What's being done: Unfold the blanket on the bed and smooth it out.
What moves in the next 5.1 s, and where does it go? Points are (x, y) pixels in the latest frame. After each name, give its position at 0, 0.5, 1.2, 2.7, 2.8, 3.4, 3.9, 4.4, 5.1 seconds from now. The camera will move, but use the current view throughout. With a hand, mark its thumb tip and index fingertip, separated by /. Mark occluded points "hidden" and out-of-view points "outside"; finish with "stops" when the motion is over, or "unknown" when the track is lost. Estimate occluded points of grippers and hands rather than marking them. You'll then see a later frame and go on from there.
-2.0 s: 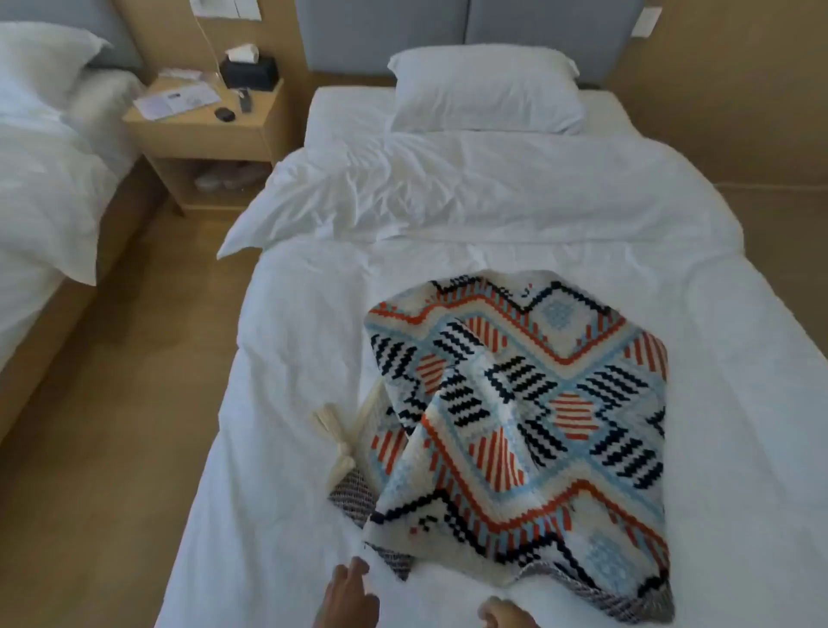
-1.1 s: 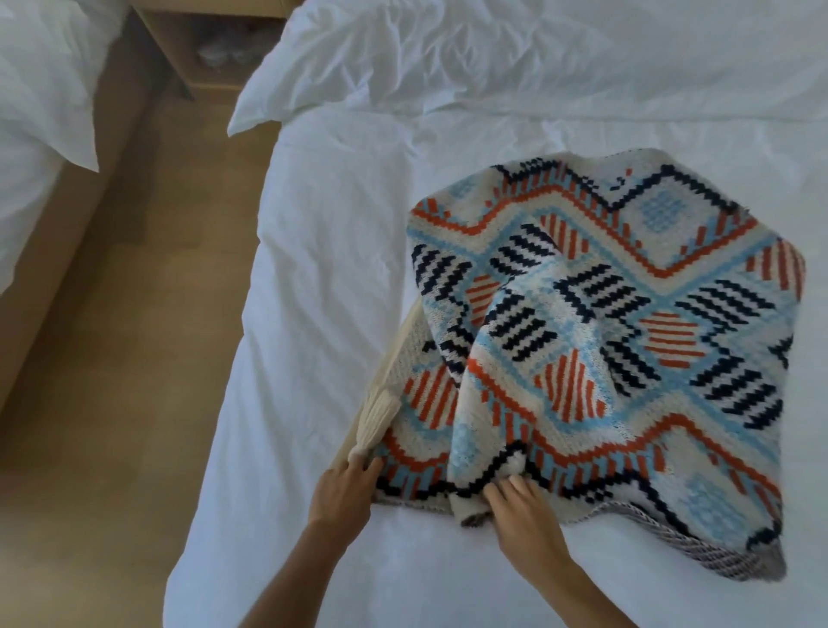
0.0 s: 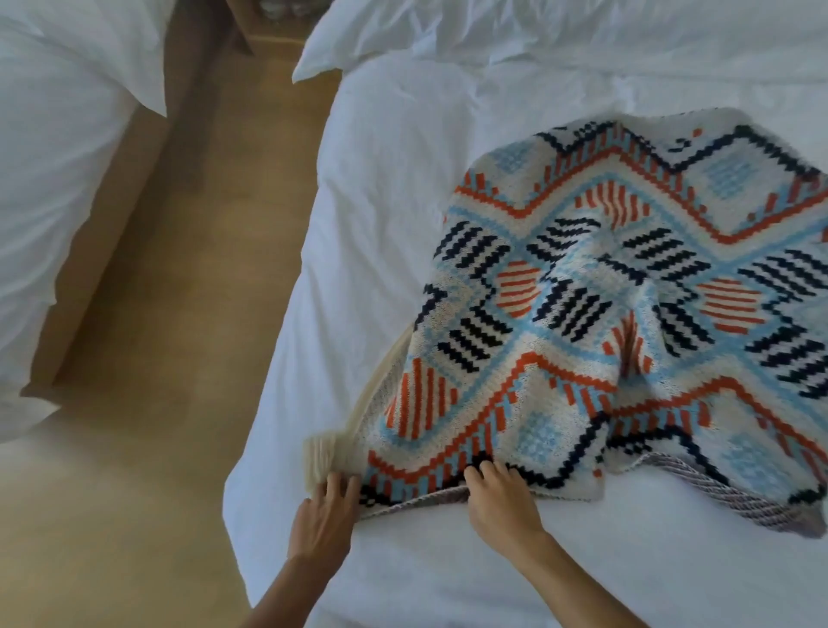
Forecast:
patterned knit blanket with tassels: (615, 311) (603, 322) (614, 323) (642, 318) (646, 314) (582, 280) (533, 271) (497, 255) (556, 286)
left hand: (328, 576)/(347, 505) (282, 604)/(316, 527) (411, 362)/(408, 355) (487, 324)/(485, 329) (472, 310)/(471, 315) (376, 273)/(373, 274) (389, 254)/(389, 255) (333, 222)/(332, 227) (453, 327)/(453, 308)
right hand: (484, 536)/(476, 503) (458, 576)/(449, 552) (501, 369)/(493, 358) (566, 270)/(537, 241) (586, 277)/(562, 248) (502, 165)/(479, 119) (448, 185)/(421, 158) (419, 148)/(398, 111) (519, 351)/(513, 329)

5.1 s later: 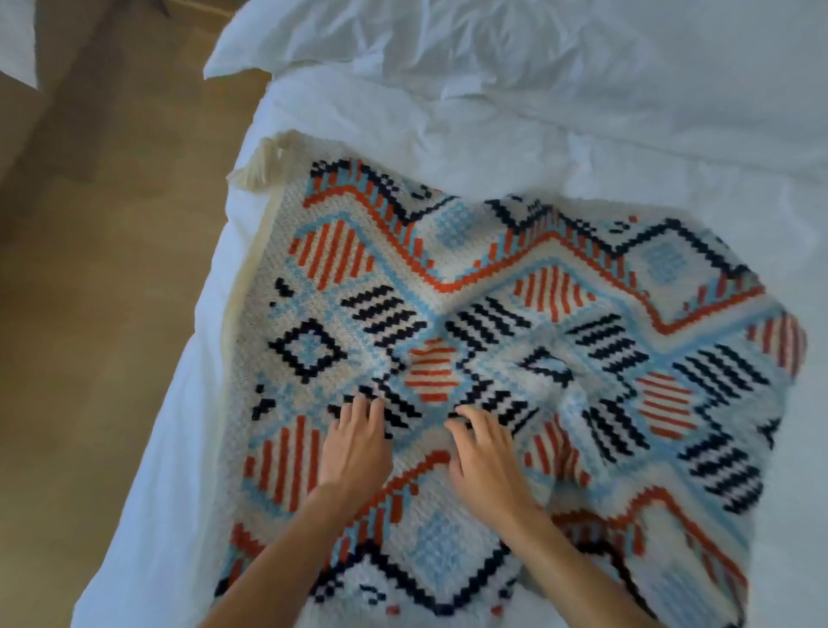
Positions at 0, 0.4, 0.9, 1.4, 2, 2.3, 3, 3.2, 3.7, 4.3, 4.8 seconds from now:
patterned knit blanket with tassels: (498, 382) (504, 386) (535, 418) (539, 428) (519, 409) (516, 413) (567, 434) (612, 453) (669, 466) (640, 446) (619, 445)
left hand: (379, 426)/(381, 398) (531, 561)/(515, 521) (489, 627)/(490, 578) outside/(648, 602) (524, 573)/(518, 538) (535, 571)/(521, 524) (641, 617)/(623, 575) outside/(717, 614) outside/(756, 627) outside/(639, 598) outside/(675, 605)
right hand: (453, 457)/(448, 430) outside/(597, 587) outside outside outside/(664, 589) (655, 594)/(644, 561) outside outside outside outside/(805, 617) outside

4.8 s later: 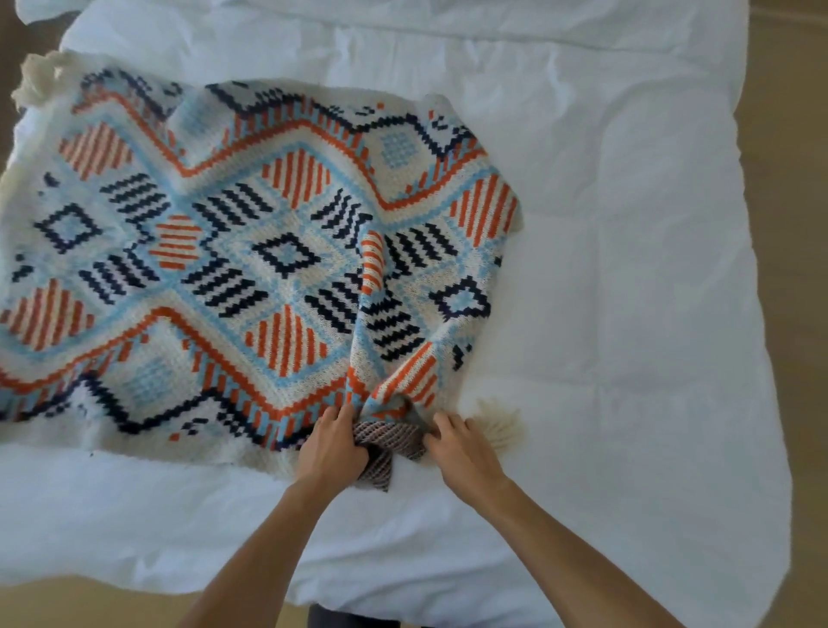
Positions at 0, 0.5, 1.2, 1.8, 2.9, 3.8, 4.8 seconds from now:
patterned knit blanket with tassels: (259, 259) (261, 262) (290, 270) (303, 275) (294, 287) (246, 313) (290, 290)
left hand: (351, 443)/(356, 410) (399, 458)/(399, 426) (428, 490)/(443, 455) (448, 502)/(447, 487) (478, 220)/(488, 191) (352, 251)/(355, 243) (411, 183)/(411, 180)
right hand: (453, 473)/(441, 457) (493, 471)/(485, 457) (596, 531)/(578, 494) (604, 583)/(601, 554) (517, 244)/(531, 217) (417, 302)/(413, 269) (535, 197)/(534, 190)

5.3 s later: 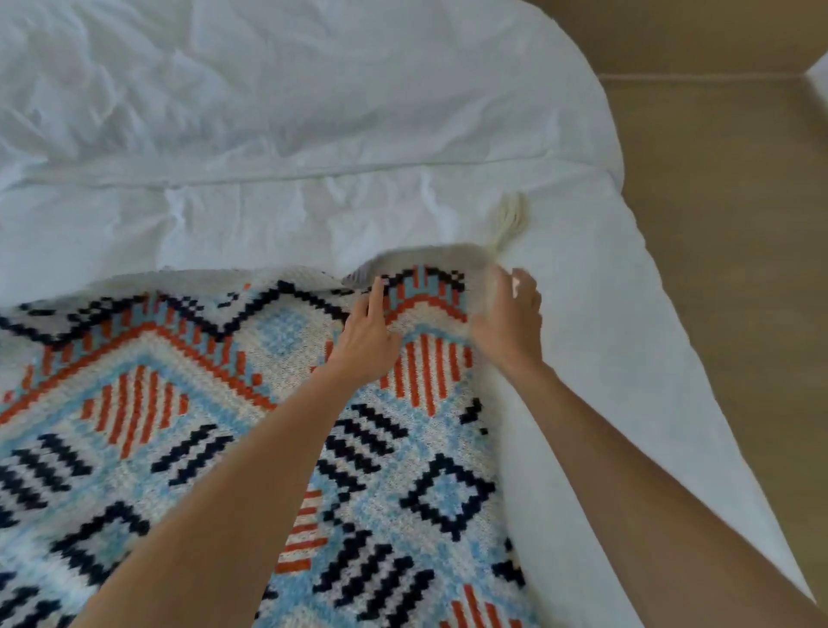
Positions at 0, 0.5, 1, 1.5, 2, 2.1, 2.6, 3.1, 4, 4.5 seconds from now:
patterned knit blanket with tassels: (194, 473) (213, 476) (220, 478) (230, 483) (246, 493) (249, 497) (175, 508) (175, 508) (175, 508) (145, 504)
left hand: (398, 333)/(382, 279) (497, 393)/(466, 364) (507, 409)/(501, 415) (564, 583)/(562, 571) outside outside outside outside outside outside
right hand: (481, 312)/(493, 269) (473, 482)/(491, 492) (543, 583)/(576, 555) outside outside outside outside outside/(266, 616) outside (54, 380)/(35, 353)

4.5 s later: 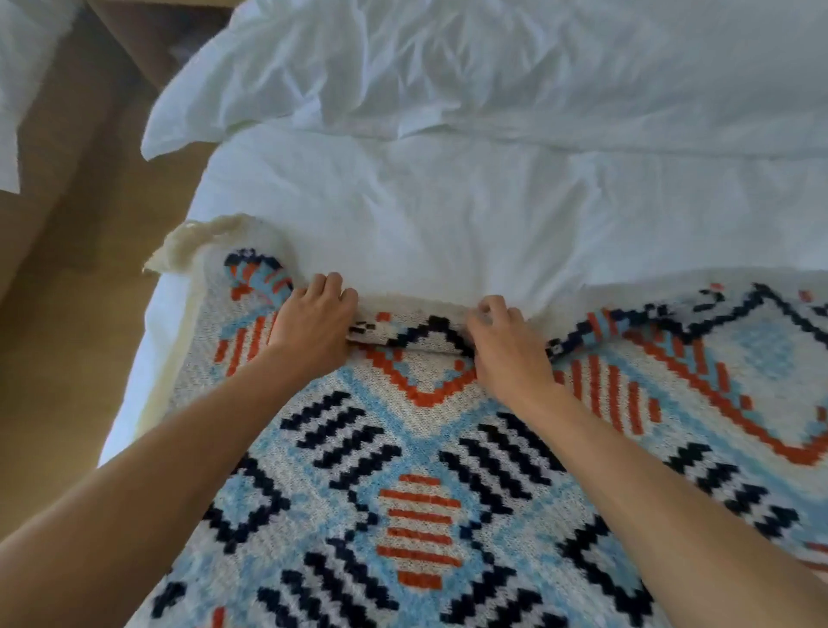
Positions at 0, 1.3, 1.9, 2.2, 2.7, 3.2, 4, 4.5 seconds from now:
patterned knit blanket with tassels: (517, 499) (567, 527) (567, 527) (567, 527) (643, 556) (610, 553) (474, 510) (462, 514)
left hand: (345, 333)/(341, 295) (252, 426)/(230, 389) outside outside outside outside outside outside
right hand: (489, 349)/(469, 316) (502, 476)/(500, 431) outside outside outside outside outside outside

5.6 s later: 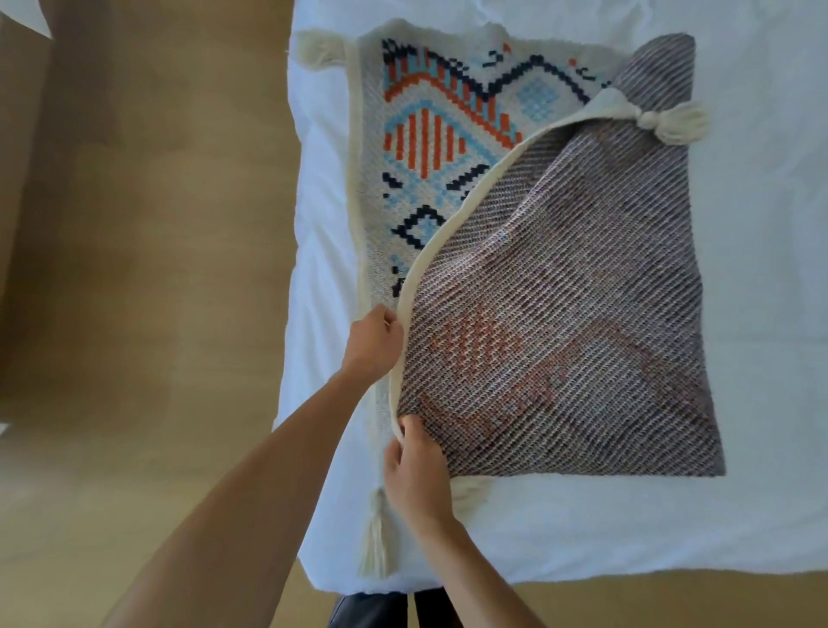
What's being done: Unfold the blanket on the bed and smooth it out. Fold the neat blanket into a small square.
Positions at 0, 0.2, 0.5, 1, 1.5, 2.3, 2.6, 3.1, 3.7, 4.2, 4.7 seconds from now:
patterned knit blanket with tassels: (543, 265) (539, 262) (542, 260) (540, 265) (541, 269) (536, 265) (531, 270) (526, 265) stops
left hand: (392, 320)/(397, 326) (375, 357)/(379, 363) (391, 408)/(376, 417) (353, 480)/(335, 464) (370, 474)/(362, 462) (304, 540)/(300, 536) (185, 568)/(187, 575) outside outside (215, 70)/(206, 75) outside
right hand: (398, 431)/(395, 423) (386, 450)/(385, 424) (419, 437)/(403, 425) (417, 447)/(406, 436) (393, 433)/(377, 421) (409, 487)/(398, 460) (339, 540)/(334, 556) (11, 558)/(31, 556) (163, 302)/(168, 308) (322, 226)/(316, 233) (359, 85)/(357, 95)

